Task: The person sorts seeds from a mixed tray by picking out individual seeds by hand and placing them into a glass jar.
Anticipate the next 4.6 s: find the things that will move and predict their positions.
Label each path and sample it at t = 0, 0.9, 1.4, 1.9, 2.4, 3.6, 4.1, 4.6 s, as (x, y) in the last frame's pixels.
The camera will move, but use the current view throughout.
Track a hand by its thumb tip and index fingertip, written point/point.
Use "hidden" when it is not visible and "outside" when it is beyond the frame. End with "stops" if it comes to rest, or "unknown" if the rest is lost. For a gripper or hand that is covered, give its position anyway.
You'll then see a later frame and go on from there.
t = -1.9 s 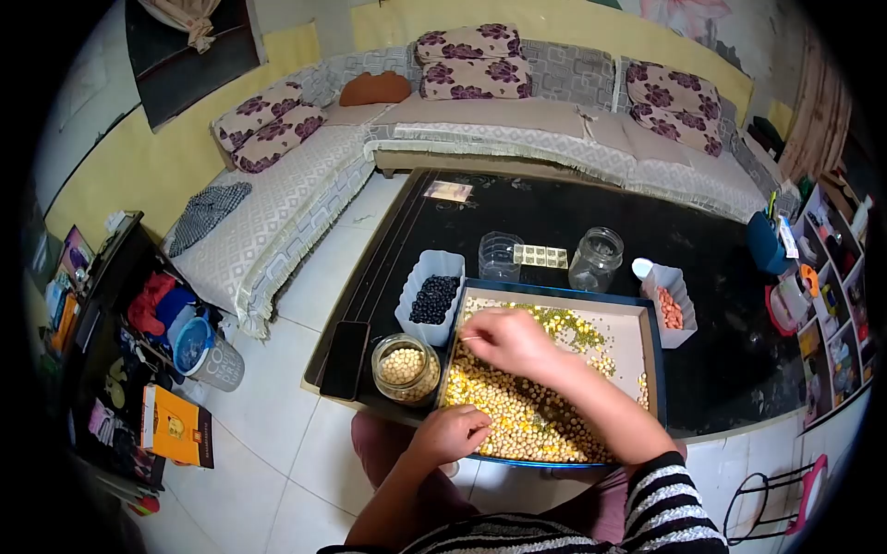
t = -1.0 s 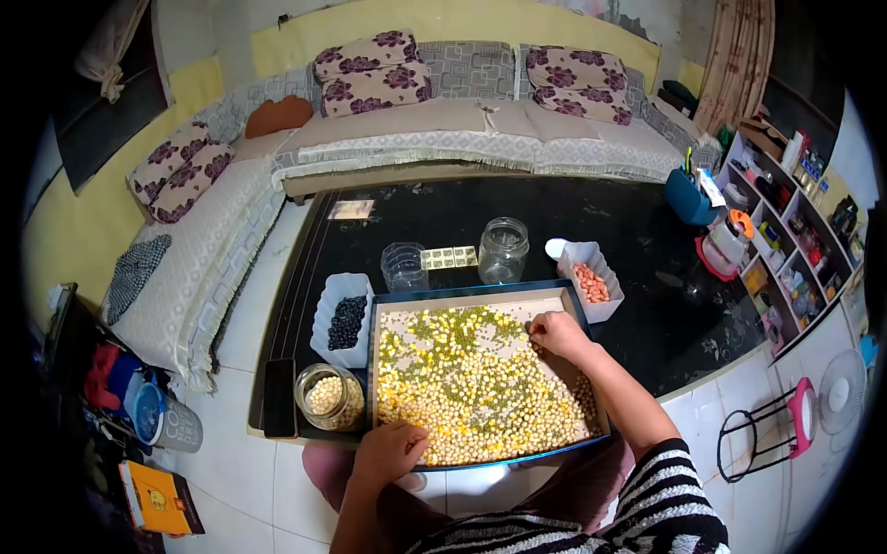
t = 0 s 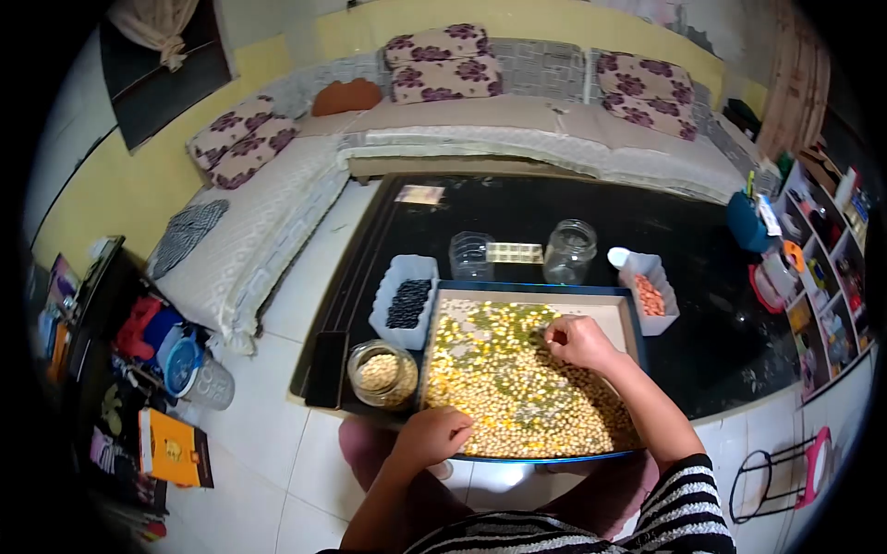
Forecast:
pale round soybean: hidden hidden hidden (541, 348) (396, 349) hidden hidden hidden
right hand: (552, 343)/(551, 337) (577, 349)/(576, 344) (590, 363)/(588, 358) (550, 352)/(548, 347) (409, 354)/(401, 346) (580, 361)/(575, 356) (586, 356)/(584, 349) (578, 360)/(574, 355)

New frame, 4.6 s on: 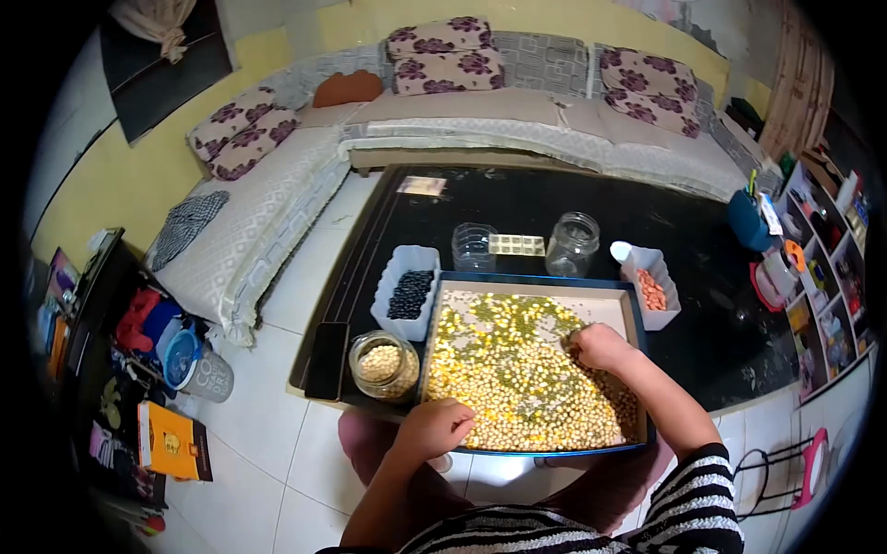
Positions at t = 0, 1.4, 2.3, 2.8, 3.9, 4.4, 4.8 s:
right hand: (580, 353)/(576, 348) (566, 342)/(564, 338) (562, 351)/(556, 348) (527, 331)/(527, 329) (558, 342)/(557, 335) (558, 353)/(553, 347) (551, 354)/(548, 348)

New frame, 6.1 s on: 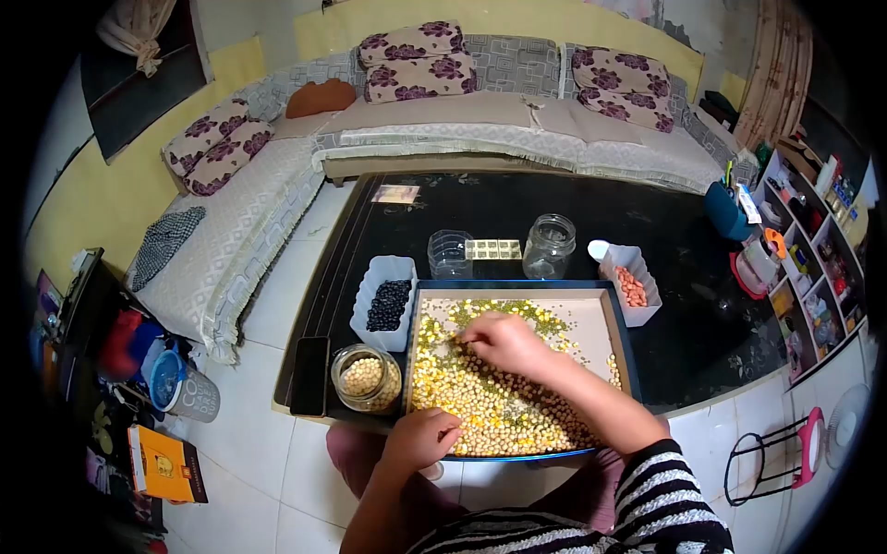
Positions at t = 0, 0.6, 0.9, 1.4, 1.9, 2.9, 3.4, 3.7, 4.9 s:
pale round soybean: hidden hidden hidden (516, 354) (391, 357) hidden hidden hidden hidden
right hand: (474, 343)/(469, 338) (538, 350)/(537, 343) (530, 352)/(526, 346) (524, 361)/(521, 353) (399, 358)/(397, 351) (513, 352)/(508, 344) (518, 343)/(514, 339) (421, 348)/(417, 344) (512, 348)/(510, 340)

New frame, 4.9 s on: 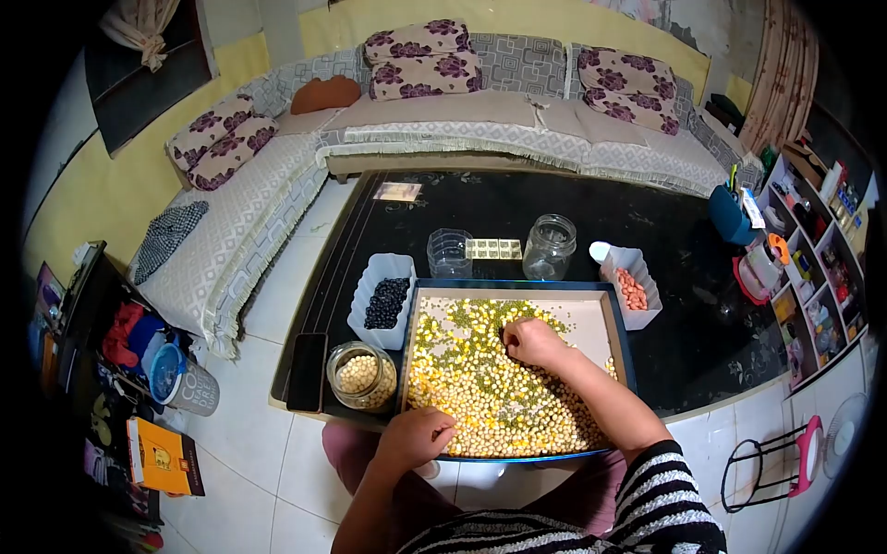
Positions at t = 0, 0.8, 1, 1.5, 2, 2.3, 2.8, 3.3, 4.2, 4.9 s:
right hand: (510, 349)/(508, 341) (493, 342)/(491, 338) (403, 347)/(398, 345) (441, 353)/(431, 345) (564, 367)/(559, 356) (560, 366)/(557, 359) (521, 349)/(518, 344) (368, 363)/(361, 356) (512, 361)/(507, 355) (517, 354)/(514, 350)

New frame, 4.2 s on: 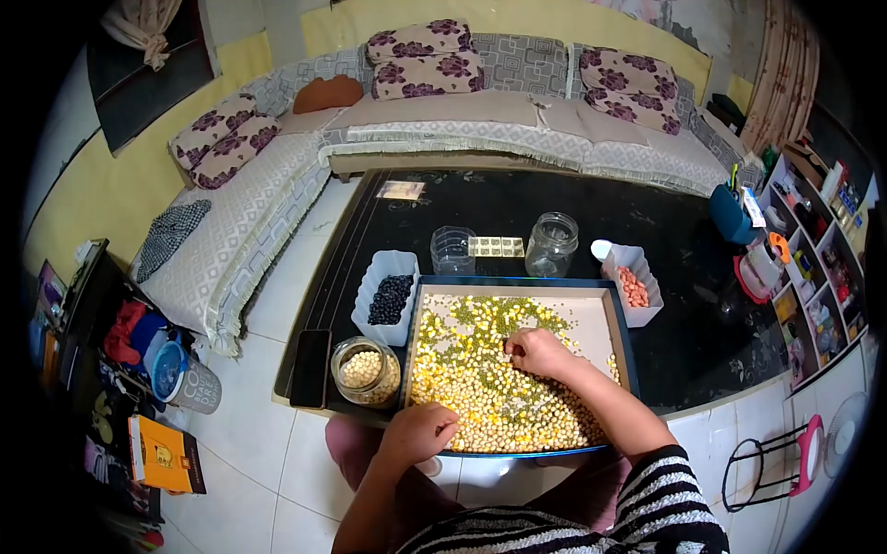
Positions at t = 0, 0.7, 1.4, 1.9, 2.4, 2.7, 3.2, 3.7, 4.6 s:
pale round soybean: hidden (514, 350) (383, 344) hidden hidden hidden hidden hidden hidden
right hand: (515, 357)/(510, 351) (519, 351)/(516, 346) (388, 345)/(388, 337) (496, 324)/(494, 319) (500, 342)/(497, 338) (456, 326)/(455, 320) (415, 337)/(409, 327) (492, 329)/(493, 322) (405, 329)/(395, 320)

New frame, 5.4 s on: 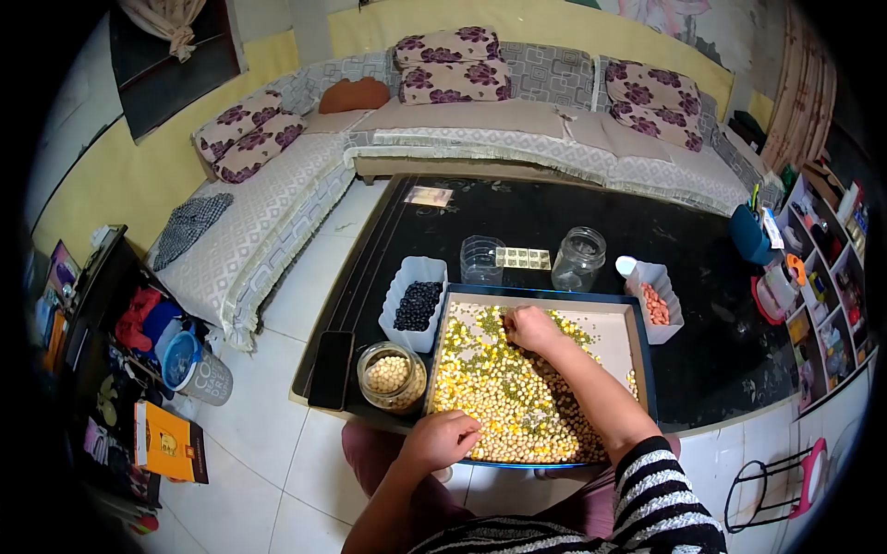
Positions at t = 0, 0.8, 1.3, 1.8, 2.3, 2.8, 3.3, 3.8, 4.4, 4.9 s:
pale round soybean: (504, 320) (387, 363) hidden hidden hidden hidden hidden hidden hidden hidden
right hand: (512, 333)/(511, 326) (403, 359)/(396, 354) (508, 323)/(506, 316) (511, 333)/(507, 329) (431, 341)/(427, 338) (473, 346)/(466, 339) (526, 363)/(523, 354) (516, 362)/(516, 360) (394, 368)/(388, 362) (536, 366)/(534, 359)

